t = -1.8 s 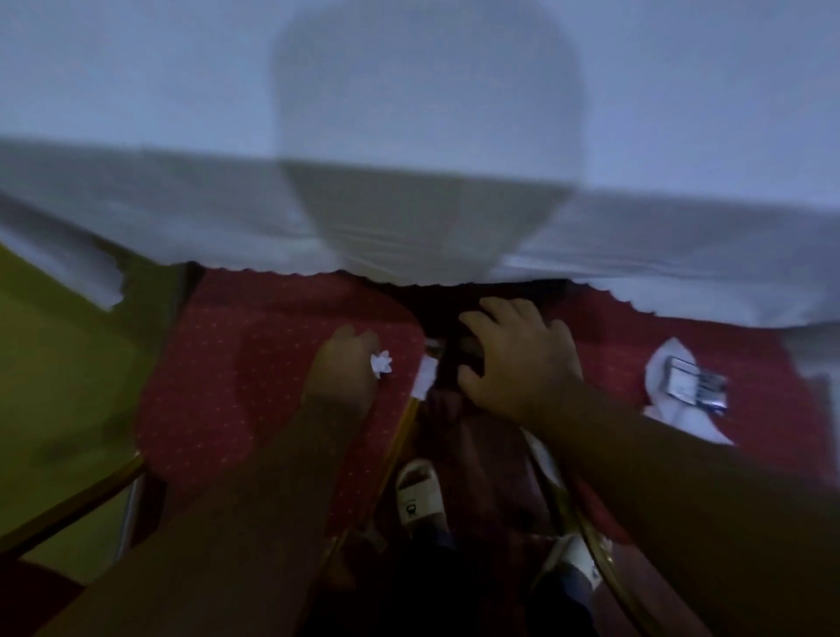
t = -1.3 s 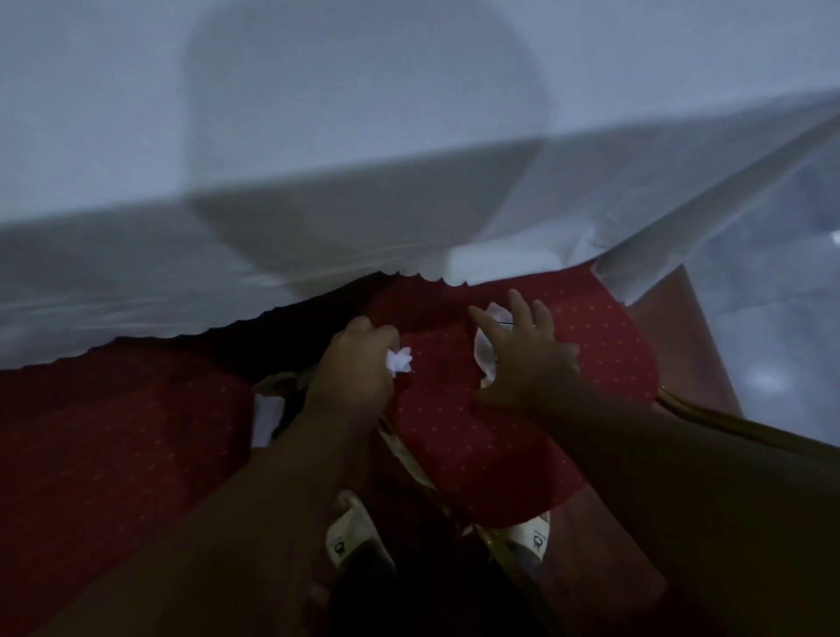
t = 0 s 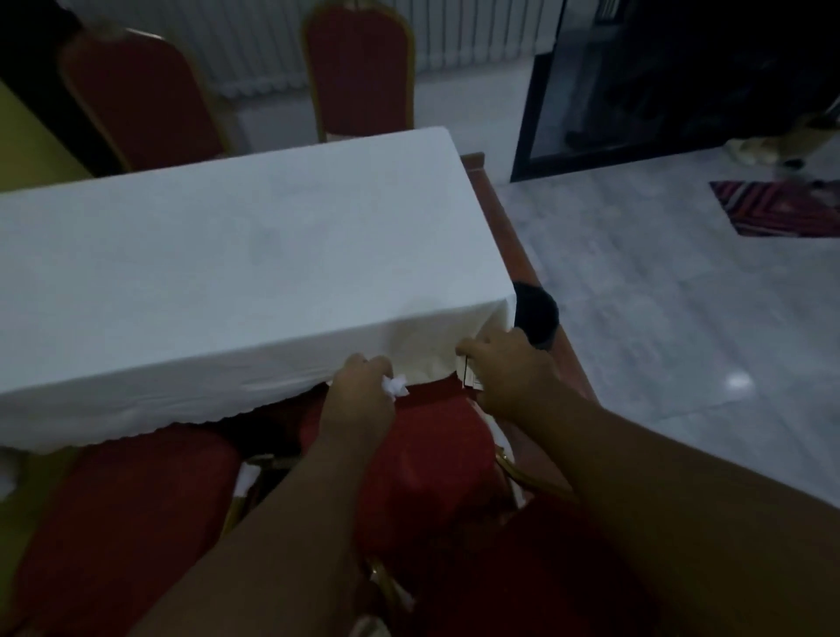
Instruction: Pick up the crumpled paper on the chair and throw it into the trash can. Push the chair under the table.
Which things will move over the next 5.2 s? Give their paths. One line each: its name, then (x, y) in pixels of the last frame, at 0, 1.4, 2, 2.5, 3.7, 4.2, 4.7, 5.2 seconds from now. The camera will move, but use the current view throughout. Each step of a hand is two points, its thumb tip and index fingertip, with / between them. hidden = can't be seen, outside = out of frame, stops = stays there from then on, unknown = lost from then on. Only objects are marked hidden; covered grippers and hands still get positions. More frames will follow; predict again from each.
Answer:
crumpled white tissue: (395, 387) (574, 253) (512, 279) (543, 250) hidden hidden hidden hidden
white paper with printed wrapper: (466, 370) (604, 241) (529, 275) (548, 243) hidden hidden hidden hidden
red chair with gold frame: (125, 525) (125, 525) (125, 525) (125, 525) (125, 525) (125, 525) (125, 525) outside
left hand: (391, 384)/(384, 390) (561, 263)/(559, 258) (530, 285)/(504, 279) (539, 238)/(520, 248) (298, 432)/(222, 410) outside outside outside
right hand: (474, 393)/(459, 349) (613, 256)/(589, 233) (534, 285)/(521, 261) (550, 237)/(534, 225) (361, 391)/(316, 323) outside outside outside

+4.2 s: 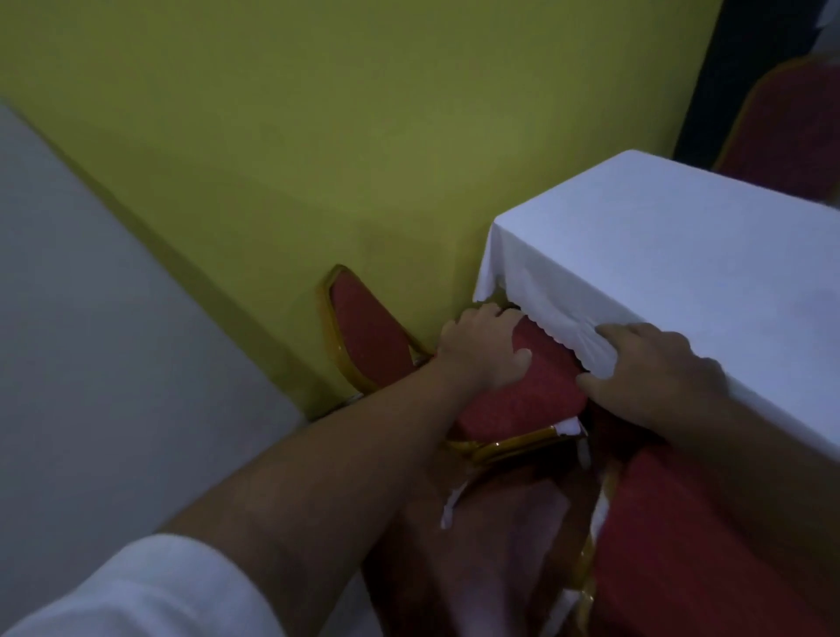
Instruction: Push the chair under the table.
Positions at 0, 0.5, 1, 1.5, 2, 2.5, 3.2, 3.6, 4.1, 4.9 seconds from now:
red chair with gold frame: (459, 391) (459, 391) (467, 375) (465, 390) (495, 386) (510, 396) (525, 404) (538, 395) (556, 380) (543, 352)
left hand: (529, 348)/(517, 311) (414, 280)/(419, 254) (356, 267)/(373, 255) (317, 294)/(332, 285) (356, 307)/(369, 293) (390, 326)/(398, 314) (413, 332)/(423, 318) (443, 302)/(442, 291) (473, 282)/(466, 272) (481, 277)/(475, 267)
right hand: (576, 372)/(600, 321) (444, 303)/(470, 272) (344, 286)/(372, 280) (324, 320)/(336, 309) (368, 321)/(380, 311) (397, 346)/(416, 340) (425, 362)/(442, 348) (446, 324)/(472, 325) (477, 298)/(501, 299) (502, 295)/(511, 293)

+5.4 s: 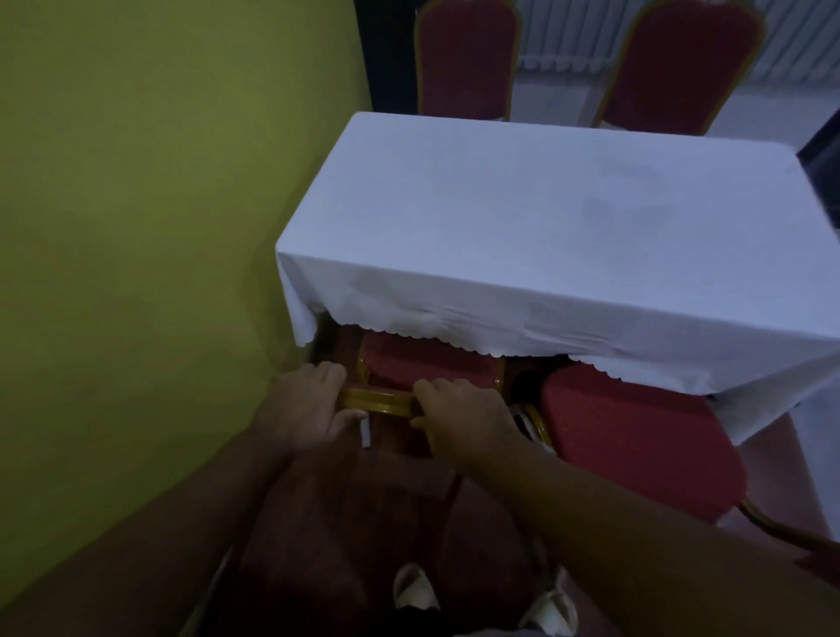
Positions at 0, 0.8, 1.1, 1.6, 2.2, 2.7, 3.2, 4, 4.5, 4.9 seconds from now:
red chair with gold frame: (400, 381) (424, 387) (434, 385) stops
red chair with gold frame: (650, 447) (650, 447) (650, 447) (647, 498) (642, 487) (599, 455) (580, 438) (579, 423) (578, 427) (551, 420)
left hand: (368, 403)/(335, 395) (443, 438)/(426, 400) (740, 562)/(694, 515) outside outside outside (767, 588)/(734, 545) (766, 538)/(732, 499) (773, 530)/(727, 491) outside
right hand: (408, 413)/(416, 395) (455, 458)/(464, 406) (751, 557)/(727, 489) outside outside outside (823, 591)/outside (799, 540)/(819, 517) (813, 534)/(826, 511) outside

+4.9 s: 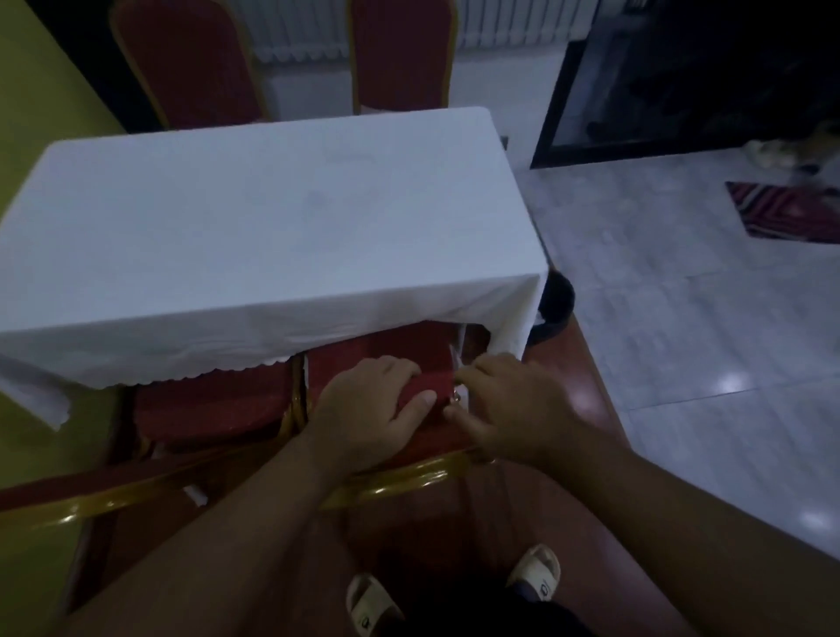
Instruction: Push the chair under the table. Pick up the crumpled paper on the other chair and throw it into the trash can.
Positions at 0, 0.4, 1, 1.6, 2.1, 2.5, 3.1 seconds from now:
left hand: (431, 394)/(422, 372) (641, 233)/(602, 219) (659, 72)/(619, 65) (552, 35)/(509, 35) (458, 28)/(423, 35) outside (305, 44)/(280, 42)
right hand: (447, 407)/(457, 384) (677, 251)/(677, 227) (700, 78)/(699, 55) (568, 25)/(548, 6) (464, 13)/(442, 0) outside (306, 23)/(282, 18)

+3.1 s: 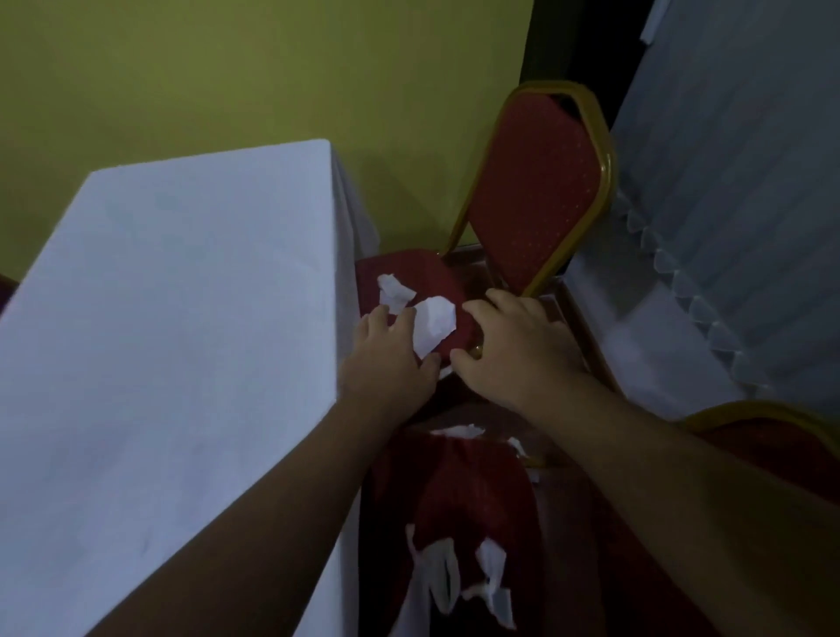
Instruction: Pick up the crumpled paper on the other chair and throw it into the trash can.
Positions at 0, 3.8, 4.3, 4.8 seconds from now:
bunch of white paper scraps: (425, 317) (448, 627) outside outside
bunch of torn white tissues: (449, 578) outside outside outside
left hand: (435, 353)/(411, 309) outside outside outside
right hand: (452, 346)/(467, 294) outside outside outside

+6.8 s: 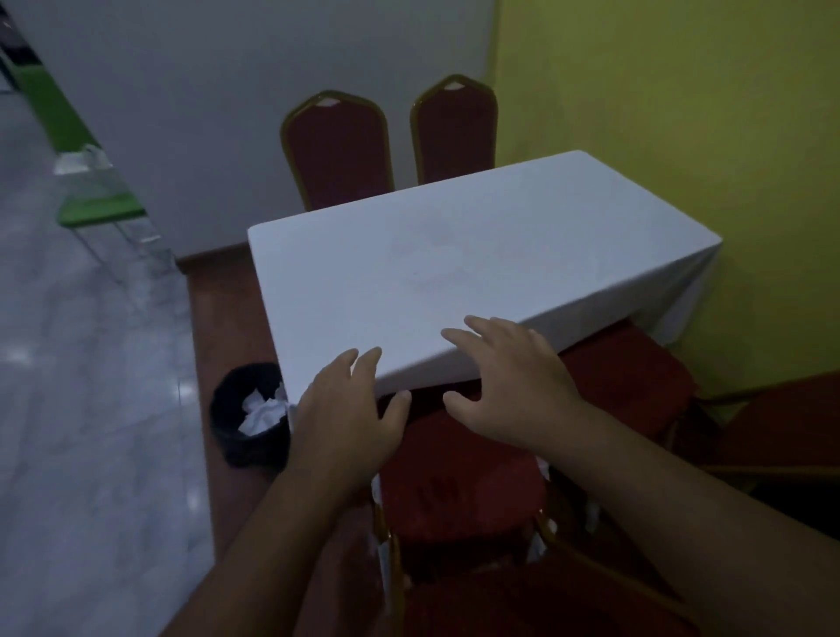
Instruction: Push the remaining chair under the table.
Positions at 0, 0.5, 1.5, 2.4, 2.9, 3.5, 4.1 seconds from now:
red chair with gold frame: (669, 401) (669, 401) outside (823, 369) (790, 350) (752, 329) (736, 322)
left hand: (408, 389)/(374, 343) (585, 416)/(535, 358) outside outside outside/(819, 381) (794, 352)/(772, 341) (786, 338)/(744, 325)
right hand: (444, 392)/(446, 325) (637, 406)/(606, 335) outside outside outside (830, 339)/(808, 331) (808, 331)/(769, 309)

